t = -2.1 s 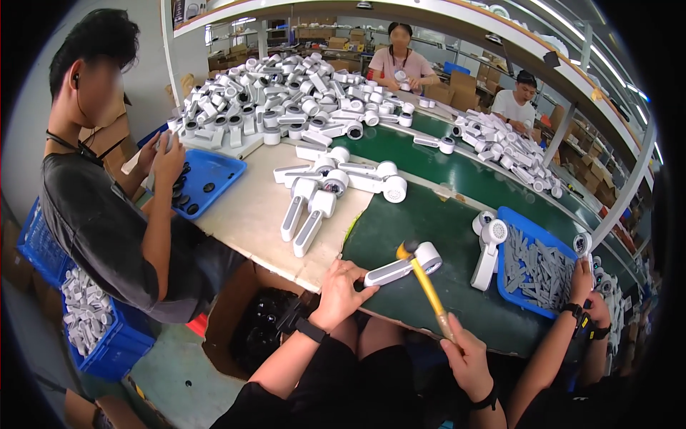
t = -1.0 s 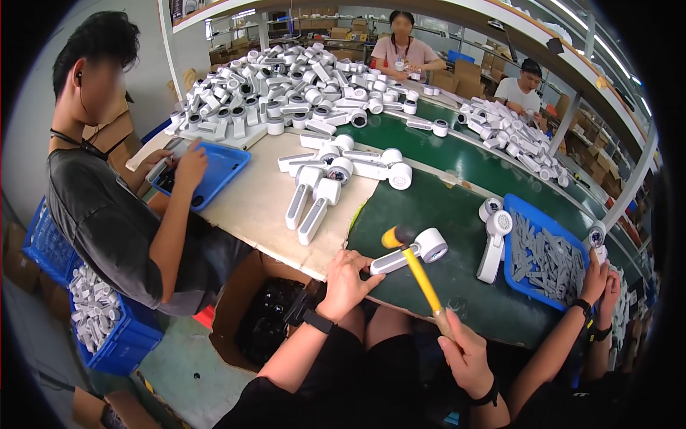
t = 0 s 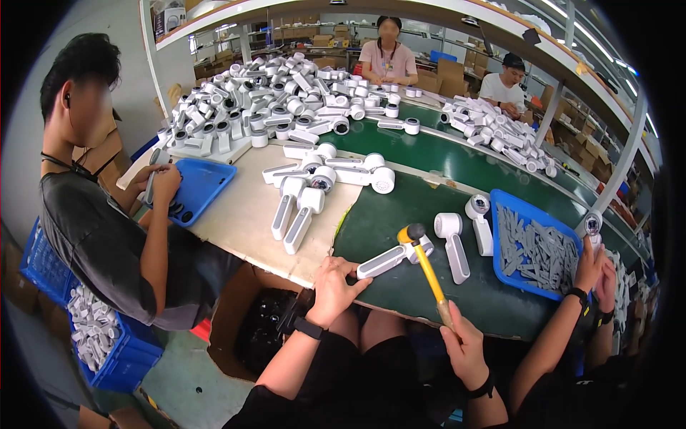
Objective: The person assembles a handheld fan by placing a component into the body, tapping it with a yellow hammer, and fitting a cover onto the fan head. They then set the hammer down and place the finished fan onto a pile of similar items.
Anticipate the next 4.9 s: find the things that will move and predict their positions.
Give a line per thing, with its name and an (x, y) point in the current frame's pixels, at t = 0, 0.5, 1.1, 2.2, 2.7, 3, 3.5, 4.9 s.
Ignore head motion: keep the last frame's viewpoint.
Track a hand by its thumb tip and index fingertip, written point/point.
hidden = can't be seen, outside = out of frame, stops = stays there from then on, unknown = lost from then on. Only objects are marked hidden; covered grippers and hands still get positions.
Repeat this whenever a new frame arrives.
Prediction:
yellow hammer: (429, 271) (429, 276) (411, 286) (380, 288) (393, 284) (465, 286) (459, 292) (419, 286)
white handheld fan: (396, 256) (398, 256) (370, 258) (369, 258) (365, 247) (310, 221) stops
white handheld fan: (453, 246) (453, 246) (453, 246) (453, 246) (453, 246) (453, 246) (438, 244) (399, 263)
left hand: (367, 281)/(359, 272) (367, 279)/(361, 265) (348, 276)/(339, 265) (350, 279)/(341, 268) (344, 266)/(335, 249) (300, 246)/(286, 228) (429, 275)/(421, 252) (380, 282)/(374, 268)
right hand: (441, 332)/(447, 303) (441, 329)/(448, 300) (432, 343)/(436, 312) (408, 342)/(410, 314) (415, 338)/(420, 308) (460, 344)/(474, 318) (455, 349)/(465, 325) (438, 346)/(443, 318)

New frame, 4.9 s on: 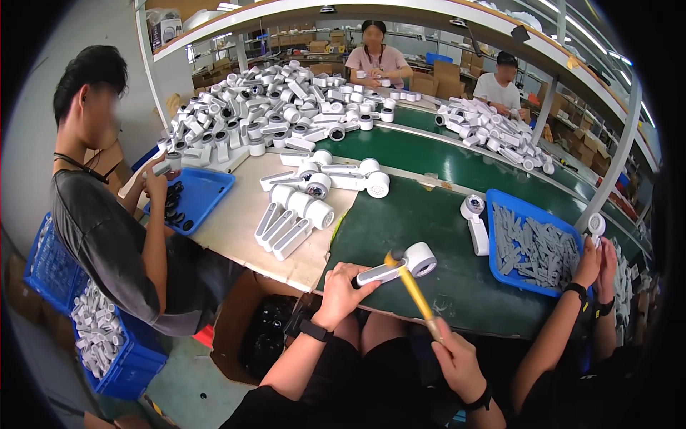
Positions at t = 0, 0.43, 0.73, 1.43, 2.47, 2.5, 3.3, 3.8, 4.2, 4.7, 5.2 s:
yellow hammer: (414, 290) (427, 287) (409, 298) (404, 294) (428, 286) (423, 286) (384, 287) (367, 297) (398, 275) (447, 287) (486, 295)
white handheld fan: (394, 268) (395, 271) (396, 272) (395, 271) (398, 270) (398, 270) (368, 263) (370, 259) (371, 259) (307, 216) (298, 218)
white handheld fan: (596, 232) (596, 232) (596, 232) (596, 232) (596, 232) (596, 232) (596, 232) (596, 232) (596, 232) (596, 232) (508, 235)
left hand: (376, 287)/(370, 274) (377, 286)/(370, 274) (378, 287)/(371, 274) (377, 290)/(366, 280) (376, 289)/(370, 275) (376, 289)/(370, 273) (352, 282)/(345, 271) (351, 282)/(343, 272) (358, 279)/(347, 262) (299, 232)/(295, 215) (459, 270)/(463, 252)
right hand: (434, 349)/(438, 321) (451, 351)/(456, 319) (440, 352)/(441, 322) (421, 355)/(424, 327) (442, 344)/(449, 317) (441, 343)/(447, 317) (415, 336)/(420, 306) (405, 347)/(407, 318) (422, 328)/(427, 300) (449, 346)/(458, 320) (476, 348)/(487, 327)

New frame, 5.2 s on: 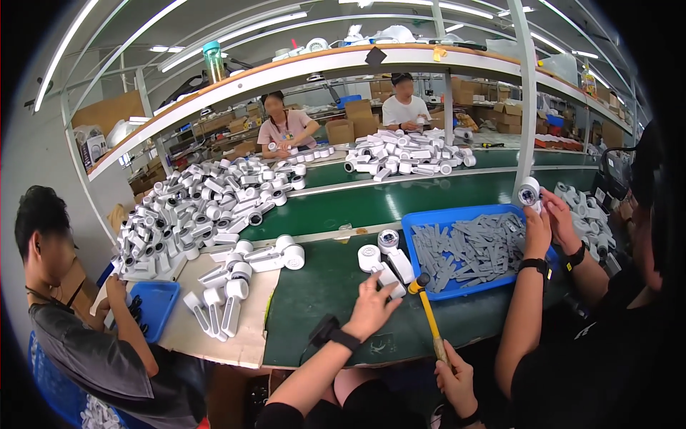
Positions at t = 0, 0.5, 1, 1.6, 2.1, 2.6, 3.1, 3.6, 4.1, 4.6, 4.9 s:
yellow hammer: (429, 314) (416, 324) (352, 336) (336, 344) (335, 334) (323, 355) (319, 356) (333, 337) (324, 356) (340, 334) (345, 331)
white handheld fan: (382, 271) (361, 283) (321, 327) stops
left hand: (395, 302)/(393, 284) (363, 315)/(359, 299) (313, 344)/(304, 333) (315, 342)/(306, 334) (310, 349)/(299, 344) (310, 350)/(299, 345) (310, 350)/(299, 346) (311, 350)/(300, 345) (310, 350)/(299, 345) (315, 346)/(305, 337) (315, 346)/(307, 337)
right hand: (438, 364)/(444, 342) (430, 374)/(434, 350) (389, 384)/(385, 357) (379, 379)/(370, 356) (376, 384)/(368, 358) (371, 389)/(360, 364) (367, 390)/(354, 366) (369, 393)/(357, 367) (372, 392)/(359, 367) (383, 379)/(371, 353) (384, 375)/(373, 350)

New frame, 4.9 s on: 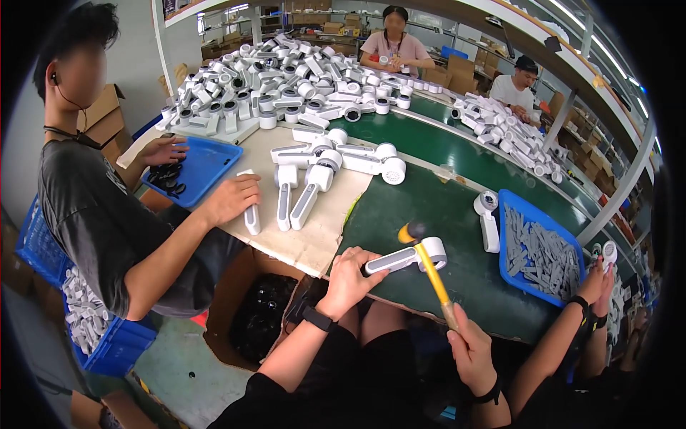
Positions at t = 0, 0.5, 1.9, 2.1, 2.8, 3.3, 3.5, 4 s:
yellow hammer: (433, 273) (400, 286) (445, 276) (431, 277) (415, 281) (406, 273) (411, 267) (402, 269)
white handheld fan: (407, 257) (407, 258) (399, 257) (388, 251) (385, 259) (376, 249) stops
left hand: (383, 274)/(378, 261) (380, 275)/(370, 260) (367, 251)/(378, 251) (363, 248)/(366, 247) (367, 282)/(364, 257) (366, 265)/(359, 255) (366, 265)/(359, 256) (363, 270)/(353, 258)
right hand: (449, 335)/(453, 305) (430, 346)/(431, 316) (452, 341)/(458, 312) (444, 343)/(449, 314) (431, 343)/(436, 312) (434, 336)/(437, 305) (435, 331)/(438, 300) (427, 334)/(428, 304)

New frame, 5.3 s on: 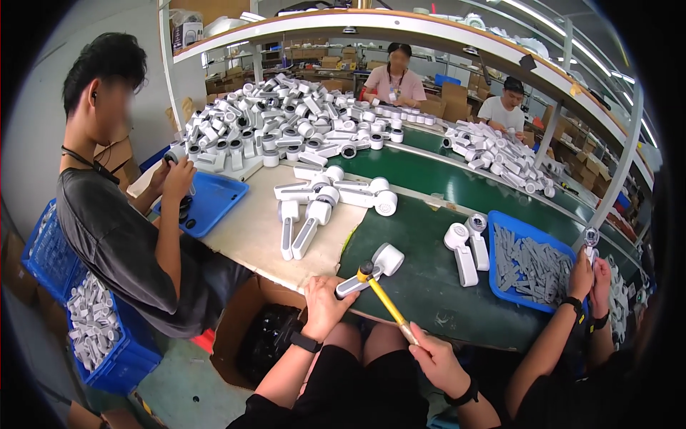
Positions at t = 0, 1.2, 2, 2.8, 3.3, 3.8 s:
yellow hammer: (386, 300) (460, 316) (457, 314) (438, 283) (420, 291) (409, 300)
white handheld fan: (370, 273) (321, 232) stops
white handheld fan: (462, 252) (462, 252) (426, 272) (402, 274) stops
left hand: (356, 295)/(345, 284) (396, 258)/(402, 240) (407, 296)/(408, 277) (381, 293)/(375, 280) stops
right hand: (413, 350)/(414, 324) (461, 374)/(469, 353) (460, 372)/(467, 348) (451, 342)/(454, 313) (441, 349)/(443, 321) (436, 350)/(436, 323)

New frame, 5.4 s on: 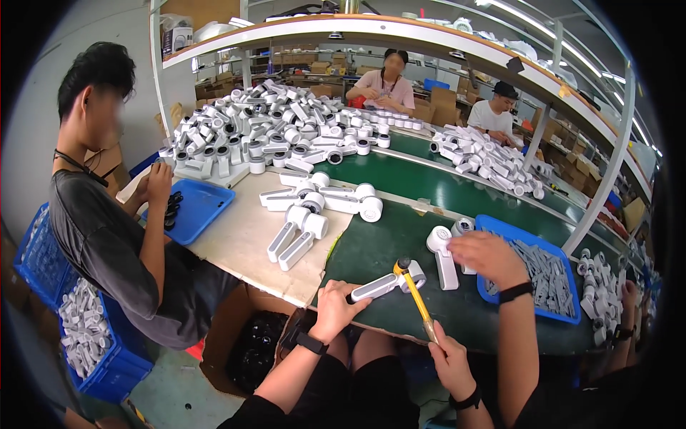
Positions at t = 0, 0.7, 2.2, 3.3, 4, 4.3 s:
yellow hammer: (416, 296) (397, 306) (399, 289) (464, 300) (446, 303) (435, 289)
white handheld fan: (388, 282) (360, 284) (359, 282) (304, 241) stops
white handheld fan: (444, 255) (444, 255) (444, 255) (444, 255) (415, 271) (398, 282)
left hand: (367, 302)/(361, 291) (338, 295)/(330, 286) (342, 299)/(336, 289) (387, 269)/(380, 248) (393, 288)/(391, 277) (378, 293)/(372, 284)
right hand: (431, 349)/(433, 325) (419, 360)/(421, 333) (413, 348)/(415, 324) (465, 341)/(476, 322) (451, 356)/(458, 332) (442, 352)/(449, 323)

